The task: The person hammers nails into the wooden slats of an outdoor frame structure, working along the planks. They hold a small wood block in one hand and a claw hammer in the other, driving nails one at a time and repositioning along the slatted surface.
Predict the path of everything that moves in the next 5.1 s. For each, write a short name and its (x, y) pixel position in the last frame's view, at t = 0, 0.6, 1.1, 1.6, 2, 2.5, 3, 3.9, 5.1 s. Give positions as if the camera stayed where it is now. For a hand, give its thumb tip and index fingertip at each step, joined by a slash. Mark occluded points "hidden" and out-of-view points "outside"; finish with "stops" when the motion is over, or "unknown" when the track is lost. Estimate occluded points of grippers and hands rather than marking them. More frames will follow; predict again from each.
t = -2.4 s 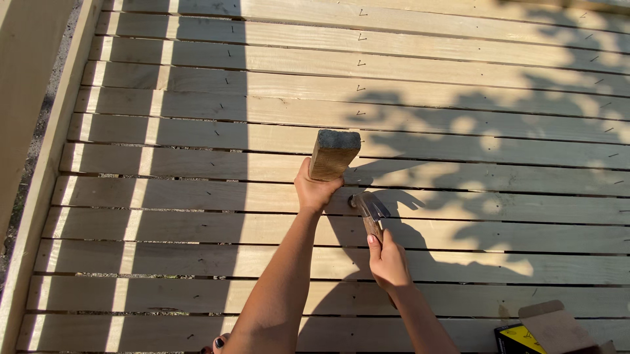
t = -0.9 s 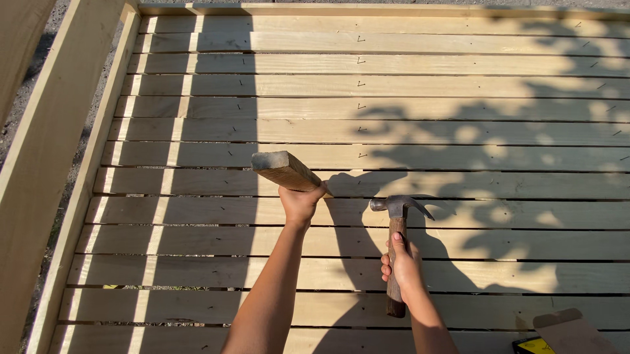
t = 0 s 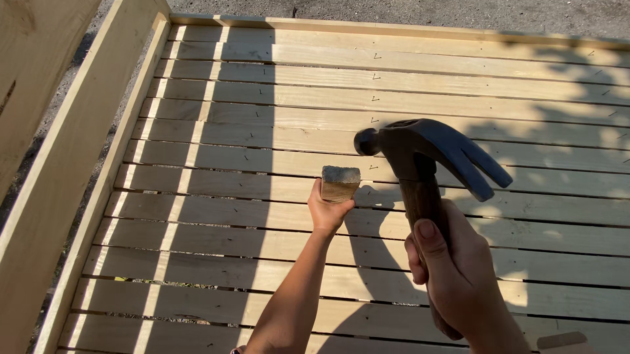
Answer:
wood block: (340, 186) (333, 188) (320, 200) (321, 219) (318, 222) (330, 202) (337, 198) (341, 195) (345, 183)
claw hammer: (423, 192) (419, 217) (396, 225) (401, 230) (401, 229) (397, 220) (383, 221) (438, 186) (396, 210)
left hand: (352, 198)/(336, 186) (348, 200)/(335, 185) (346, 207)/(328, 198) (350, 215)/(326, 206) (346, 216)/(324, 212) (349, 209)/(335, 197) (352, 207)/(338, 193) (354, 205)/(339, 195) (353, 199)/(337, 191)
right hand: (418, 220)/(407, 228) (398, 223)/(404, 232) (383, 236)/(393, 238) (387, 243)/(397, 241) (388, 242)/(396, 239) (386, 232)/(396, 229) (378, 239)/(387, 231) (409, 206)/(419, 196) (389, 230)/(395, 228)

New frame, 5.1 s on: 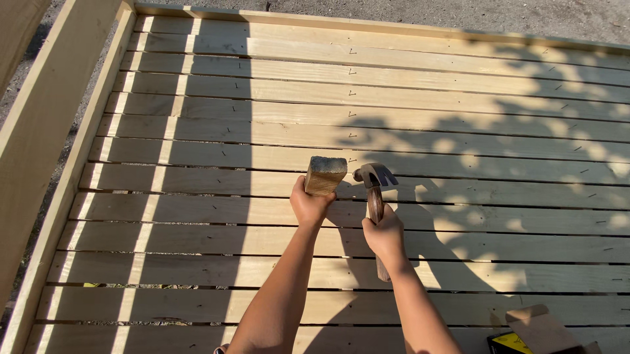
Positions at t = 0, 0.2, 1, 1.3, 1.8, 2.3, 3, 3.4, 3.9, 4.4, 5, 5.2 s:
wood block: (325, 176) (323, 173) (280, 148) (300, 163) (293, 151) (317, 131) (325, 145) (257, 169) (297, 194) (297, 192) (299, 193) (302, 194)
claw hammer: (375, 202) (364, 202) (370, 197) (367, 188) (350, 184) (395, 165) (373, 160) (385, 164) (380, 169) (380, 172) (366, 179) (370, 185)
left hand: (333, 192)/(317, 184) (333, 192)/(317, 183) (316, 159)/(306, 155) (327, 166)/(311, 156) (315, 144)/(286, 136) (331, 144)/(311, 140) (336, 155)/(316, 151) (291, 170)/(271, 166) (324, 185)/(300, 181) stops
right hand: (369, 220)/(375, 219) (357, 216)/(366, 211) (358, 212)/(362, 214) (355, 198)/(360, 203) (334, 186)/(339, 190) (377, 172)/(381, 175) (362, 171)/(366, 172) (374, 175)/(381, 176) (370, 179)/(376, 178) (369, 186)/(373, 185) (355, 193)/(360, 186) (358, 199)/(362, 193)

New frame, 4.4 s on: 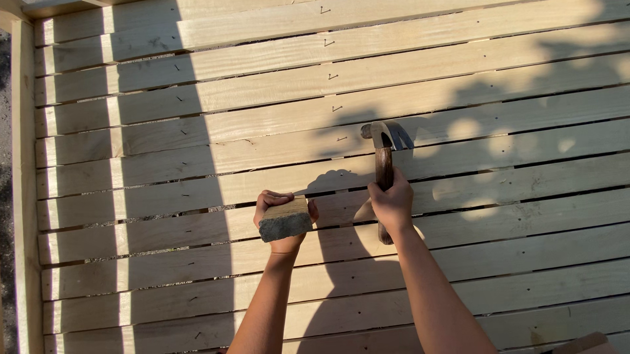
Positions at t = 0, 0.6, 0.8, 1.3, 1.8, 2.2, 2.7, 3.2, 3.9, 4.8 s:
wood block: (285, 219) (289, 218) (292, 219) (303, 218) (311, 214) (316, 210) (320, 203) (322, 186) (257, 141) (309, 185)
claw hammer: (384, 165) (368, 181) (373, 188) (377, 185) (405, 168) (405, 160) (365, 183) (356, 170) (398, 167) (381, 176)
left hand: (313, 199)/(286, 200) (315, 202)/(286, 201) (317, 201)/(288, 204) (322, 201)/(293, 202) (326, 202)/(298, 201) (324, 199)/(299, 198) (328, 198)/(304, 192) (335, 189)/(303, 181) (298, 149)/(290, 144) (322, 172)/(304, 168)
right hand: (373, 185)/(378, 182) (357, 200)/(361, 190) (360, 209)/(364, 200) (371, 204)/(375, 207) (386, 201)/(384, 195) (391, 192)/(389, 188) (362, 198)/(369, 201) (342, 184)/(345, 189) (372, 177)/(381, 177) (362, 187)/(367, 188)

